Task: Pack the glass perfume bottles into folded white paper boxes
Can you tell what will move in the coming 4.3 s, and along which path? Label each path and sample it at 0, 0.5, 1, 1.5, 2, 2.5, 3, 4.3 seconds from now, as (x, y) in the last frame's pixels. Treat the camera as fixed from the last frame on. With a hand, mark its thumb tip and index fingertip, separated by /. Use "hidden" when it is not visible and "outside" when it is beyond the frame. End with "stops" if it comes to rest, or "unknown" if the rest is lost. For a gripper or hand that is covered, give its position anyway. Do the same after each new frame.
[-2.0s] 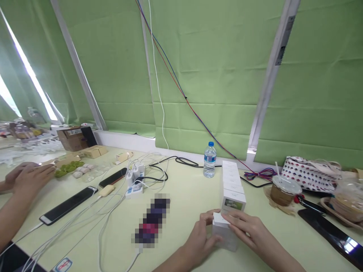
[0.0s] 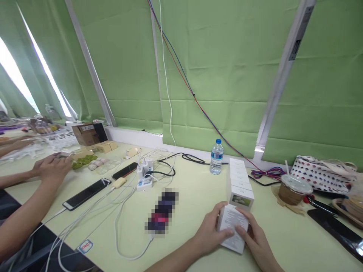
white perfume carton: (233, 228) (228, 232) (227, 233) (232, 220) (231, 218) (231, 219) (234, 224) (230, 222)
left hand: (232, 234)/(228, 206) (228, 220)/(223, 215) (222, 211)/(221, 212) (232, 238)/(226, 207) (226, 231)/(229, 213) (228, 234)/(230, 211) (226, 217)/(215, 204) (220, 209)/(218, 206)
right hand: (238, 226)/(236, 213) (243, 215)/(235, 216) (237, 219)/(230, 214) (245, 225)/(239, 212) (238, 223)/(237, 207) (240, 225)/(236, 213) (251, 219)/(242, 206) (239, 220)/(227, 214)

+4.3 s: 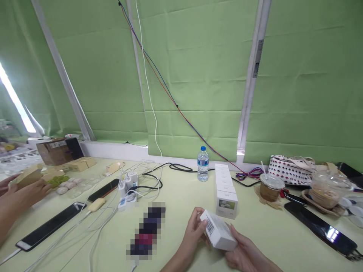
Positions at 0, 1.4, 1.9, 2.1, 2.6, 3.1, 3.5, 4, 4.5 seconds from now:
white perfume carton: (218, 230) (224, 229) (222, 234) (223, 238) (226, 242) (228, 238) (226, 233) (232, 240) (207, 212)
left hand: (207, 219)/(206, 216) (218, 245)/(218, 220) (216, 228)/(218, 214) outside/(221, 224) (209, 253)/(226, 223) (216, 249)/(224, 220) (214, 244)/(221, 215) (215, 248)/(226, 217) (205, 228)/(202, 201)
right hand: (227, 227)/(216, 223) (240, 230)/(234, 215) (234, 227)/(233, 219) (231, 228)/(230, 207) (235, 250)/(227, 222) (244, 228)/(241, 209) (240, 237)/(235, 230) (235, 234)/(234, 237) (278, 232)/(277, 235)

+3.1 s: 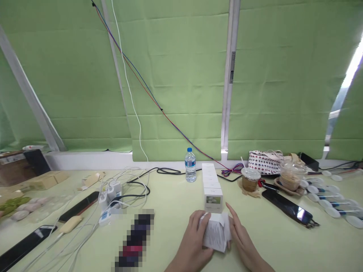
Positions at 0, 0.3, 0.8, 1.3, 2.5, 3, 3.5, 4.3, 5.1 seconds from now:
white perfume carton: (216, 232) (214, 228) (221, 234) (196, 212) (169, 187) (167, 178) stops
round glass perfume bottle with gold cap: hidden hidden hidden (238, 240) hidden (236, 234) (237, 233) (274, 220) (267, 210)
left hand: (206, 246)/(212, 216) (205, 242)/(209, 212) (206, 245)/(214, 214) (195, 227)/(190, 202) (172, 192)/(175, 193) (235, 241)/(237, 231) (245, 252)/(240, 230) (277, 214)/(269, 206) (267, 232)/(253, 201)
right hand: (230, 220)/(227, 204) (227, 229)/(222, 224) (223, 228)/(222, 231) (258, 218)/(258, 221) unknown

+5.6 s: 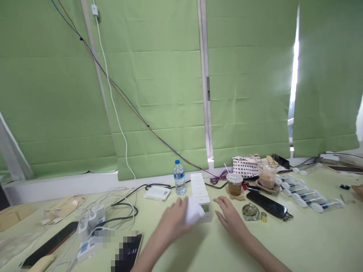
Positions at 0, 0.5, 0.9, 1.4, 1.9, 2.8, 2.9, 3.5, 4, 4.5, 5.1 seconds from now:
white folded paper insert: (193, 212) (157, 189) stops
white perfume carton with green picture: (204, 208) (203, 216) (212, 240) (211, 236) (214, 240) (210, 224) (212, 226) (157, 202) (180, 218) (184, 217) (156, 208)
right hand: (219, 211)/(213, 202) (212, 215)/(205, 209) (220, 231)/(216, 233) (222, 239)/(218, 237) (226, 243)/(218, 243) (230, 231)/(227, 233) (221, 227)/(223, 234) (192, 223)/(191, 214) (192, 226)/(188, 213) (192, 232)/(193, 229) (219, 205)/(212, 199)

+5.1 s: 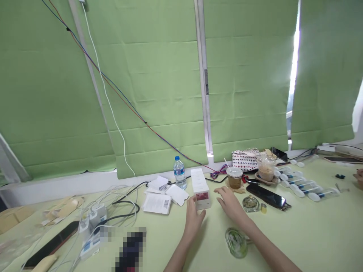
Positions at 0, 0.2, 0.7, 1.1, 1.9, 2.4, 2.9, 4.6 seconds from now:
white perfume carton with pink picture: (202, 198) (202, 198) (204, 204) (208, 222) (203, 215) (181, 200) (192, 209) (155, 187)
white folded paper insert: hidden hidden hidden hidden (214, 213) (216, 216) (226, 215) (217, 213)
left hand: (204, 210)/(199, 199) (203, 204)/(194, 193) (209, 220)/(200, 204) (209, 242)/(209, 206) (196, 225)/(196, 205) (183, 201)/(179, 191) (183, 197)/(193, 201) (218, 234)/(215, 211)
right hand: (220, 198)/(213, 192) (209, 195)/(205, 187) (209, 202)/(204, 194) (217, 217)/(208, 213) (217, 210)/(218, 214) (224, 202)/(224, 207) (199, 214)/(197, 207) unknown

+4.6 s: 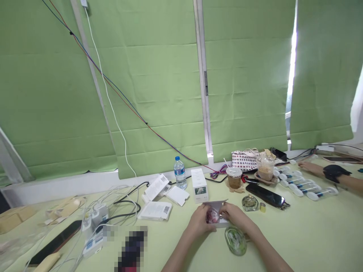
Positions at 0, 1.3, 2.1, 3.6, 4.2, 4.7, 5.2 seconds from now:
round green glass perfume bottle: (236, 240) (236, 240) (235, 238) (248, 222) (260, 211) (260, 217) (260, 217)
white folded paper insert: (217, 212) (215, 215) (220, 214) (155, 203) stops
round pink glass perfume bottle: (213, 216) (258, 213) (259, 207) stops
white perfume carton with dark green picture: (201, 192) (201, 192) (201, 192) (201, 192) (201, 192) (201, 193) (213, 216)
left hand: (218, 233)/(215, 210) (266, 219)/(252, 203) (212, 216)/(217, 211) (252, 234)/(242, 218) (261, 219)/(253, 206) (199, 194)/(195, 189) (216, 226)/(210, 205)

